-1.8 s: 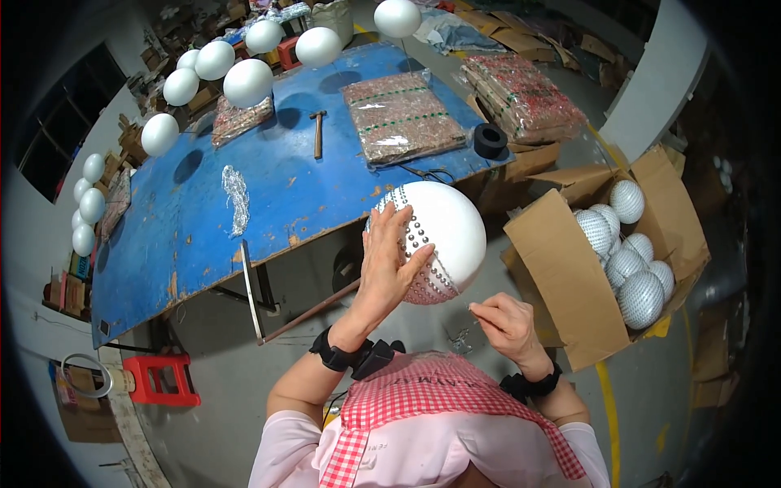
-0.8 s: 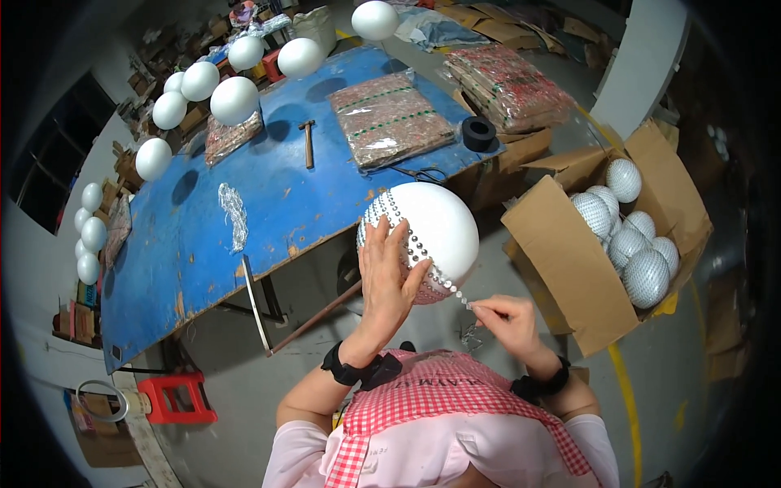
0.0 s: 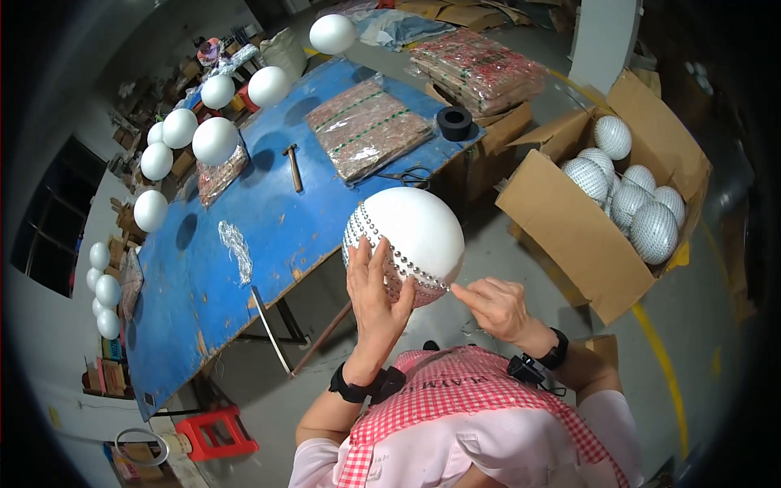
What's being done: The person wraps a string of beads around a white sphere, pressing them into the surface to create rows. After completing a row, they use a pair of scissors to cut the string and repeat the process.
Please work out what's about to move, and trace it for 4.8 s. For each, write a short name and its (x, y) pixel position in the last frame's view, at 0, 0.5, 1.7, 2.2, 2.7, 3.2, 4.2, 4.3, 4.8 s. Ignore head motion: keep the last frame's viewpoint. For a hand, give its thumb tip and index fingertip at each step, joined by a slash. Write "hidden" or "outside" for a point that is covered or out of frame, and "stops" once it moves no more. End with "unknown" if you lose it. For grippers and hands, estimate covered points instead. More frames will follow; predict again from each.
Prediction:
large white partly beaded sphere: (404, 246) (406, 245) (403, 243) (400, 242) (392, 238) stops
string of silver beads: (450, 288) (455, 294) (451, 285) (451, 283) (452, 276) (450, 275) (452, 269) (452, 269) (455, 262)
left hand: (411, 281)/(385, 242) (411, 273)/(377, 235) (389, 258)/(361, 238) (385, 256)/(349, 230) (368, 243)/(329, 221) (380, 242)/(333, 214) (375, 237)/(331, 210) (377, 243)/(336, 214) (384, 243)/(347, 214)
right hand: (469, 302)/(457, 289) (459, 299)/(457, 302) (457, 288)/(452, 287) (453, 288)/(452, 288) (456, 283)/(458, 285) (454, 284)/(454, 285) (451, 277)/(454, 279) (451, 278)/(454, 280) (462, 274)/(461, 278)

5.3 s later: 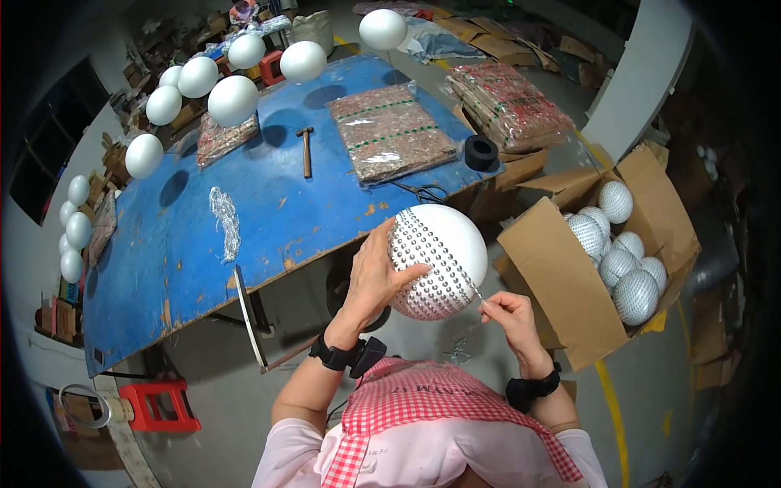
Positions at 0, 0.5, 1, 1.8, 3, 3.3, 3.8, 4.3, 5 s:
large white partly beaded sphere: (431, 261) (434, 264) (437, 267) (444, 272) (443, 273) (446, 274) (439, 273) (442, 272) (441, 266)
string of silver beads: (481, 298) (478, 303) (478, 308) (484, 314) (483, 317) (481, 321) (478, 323) (477, 333) (481, 310)
left hand: (425, 267)/(392, 222) (431, 278)/(398, 224) (438, 292)/(401, 232) (431, 284)/(394, 237) (425, 284)/(389, 240) (433, 298)/(402, 244) (416, 277)/(382, 246) (428, 283)/(385, 245) (430, 288)/(383, 231)
right hand: (485, 305)/(480, 310) (481, 309)/(479, 313) (479, 314)/(476, 319) (486, 319)/(485, 323) (484, 324)/(483, 330) (484, 329)/(482, 334) (481, 332)/(481, 339) (480, 345)/(480, 350) (484, 315)/(482, 322)

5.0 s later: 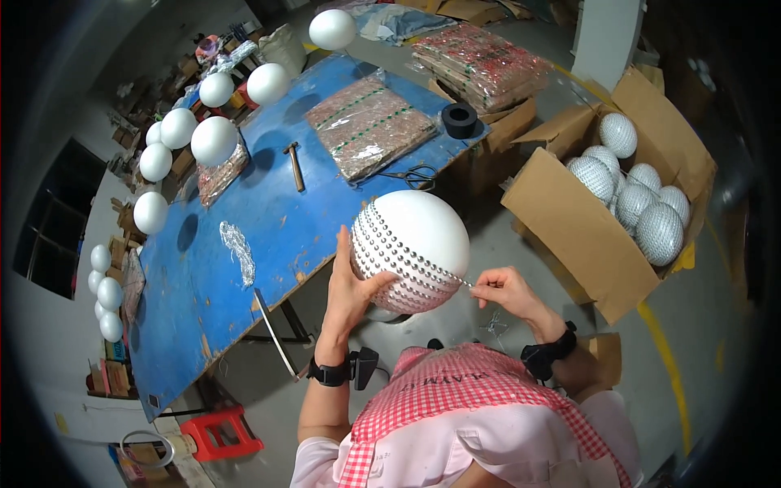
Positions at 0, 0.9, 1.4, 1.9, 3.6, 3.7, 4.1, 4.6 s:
large white partly beaded sphere: (410, 251) (394, 248) stops
string of silver beads: (470, 287) (462, 275) (475, 270) (464, 289) (467, 272) (466, 271) (469, 259) (469, 266)
left hand: (397, 276)/(350, 230) (377, 258)/(341, 227) (391, 267)/(402, 241) (394, 272)/(411, 246) (392, 257)/(399, 232) (391, 255)/(398, 231) (390, 249)/(392, 226) (391, 250)/(391, 224)
right hand: (473, 291)/(474, 299) (474, 279)/(464, 282) (481, 281)/(476, 277) (473, 297)/(470, 296) (480, 280)/(472, 283) (478, 281)/(471, 283) (475, 266)/(476, 263) (476, 278)/(472, 273)

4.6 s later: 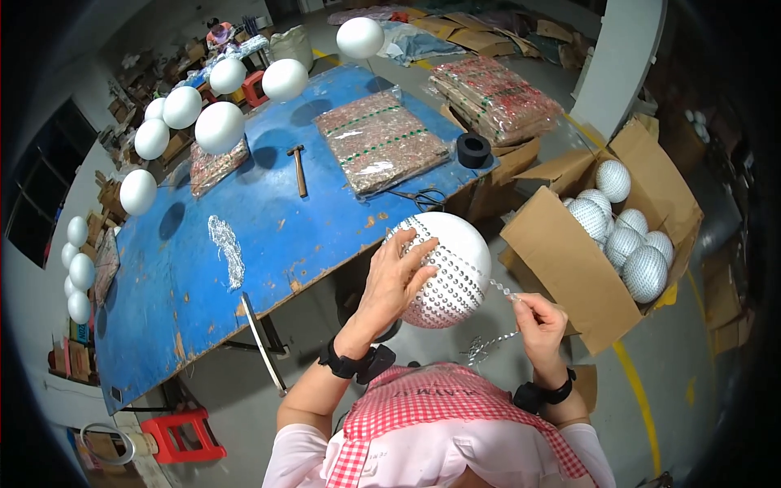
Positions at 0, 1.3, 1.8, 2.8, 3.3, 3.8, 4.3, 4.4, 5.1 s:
large white partly beaded sphere: (436, 270) (452, 268) (451, 270) stops
string of silver beads: (508, 293) (501, 302) (505, 298) (499, 305) (490, 305) (494, 299) (509, 304) (510, 295) (521, 301)
left hand: (433, 271)/(434, 245) (462, 310)/(477, 287) (458, 299)/(472, 268) (466, 294)/(467, 261) (459, 290)/(460, 253) (465, 290)/(460, 259) (461, 289)/(462, 267) (461, 289)/(462, 268) (461, 292)/(468, 273)
right hand: (514, 304)/(509, 299) (503, 307)/(501, 299) (512, 308)/(512, 299) (506, 310)/(501, 319) (495, 307)/(490, 319) (498, 310)/(493, 311) (516, 314)/(515, 302) (518, 304)/(516, 295) (531, 316)/(533, 310)

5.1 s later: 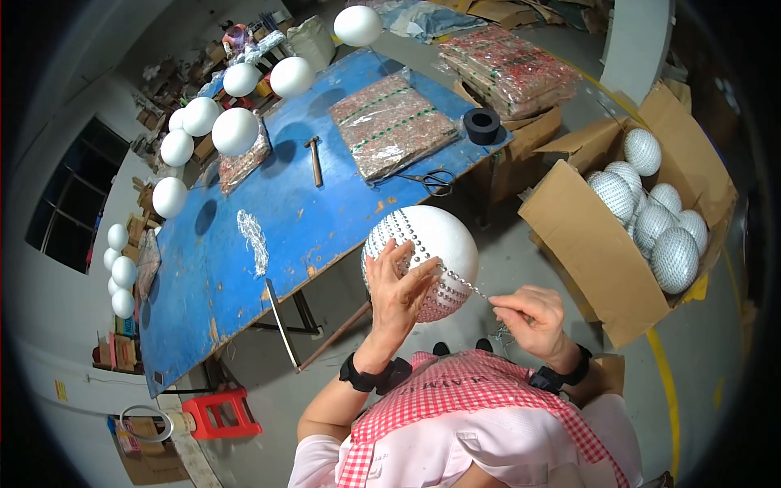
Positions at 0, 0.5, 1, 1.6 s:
left hand: (433, 281)/(435, 262) (427, 277)/(425, 256) (434, 282)/(414, 241) (447, 292)/(428, 238)
right hand: (496, 313)/(496, 306) (481, 309)/(480, 310) (474, 296)/(477, 301) (482, 304)/(479, 294)

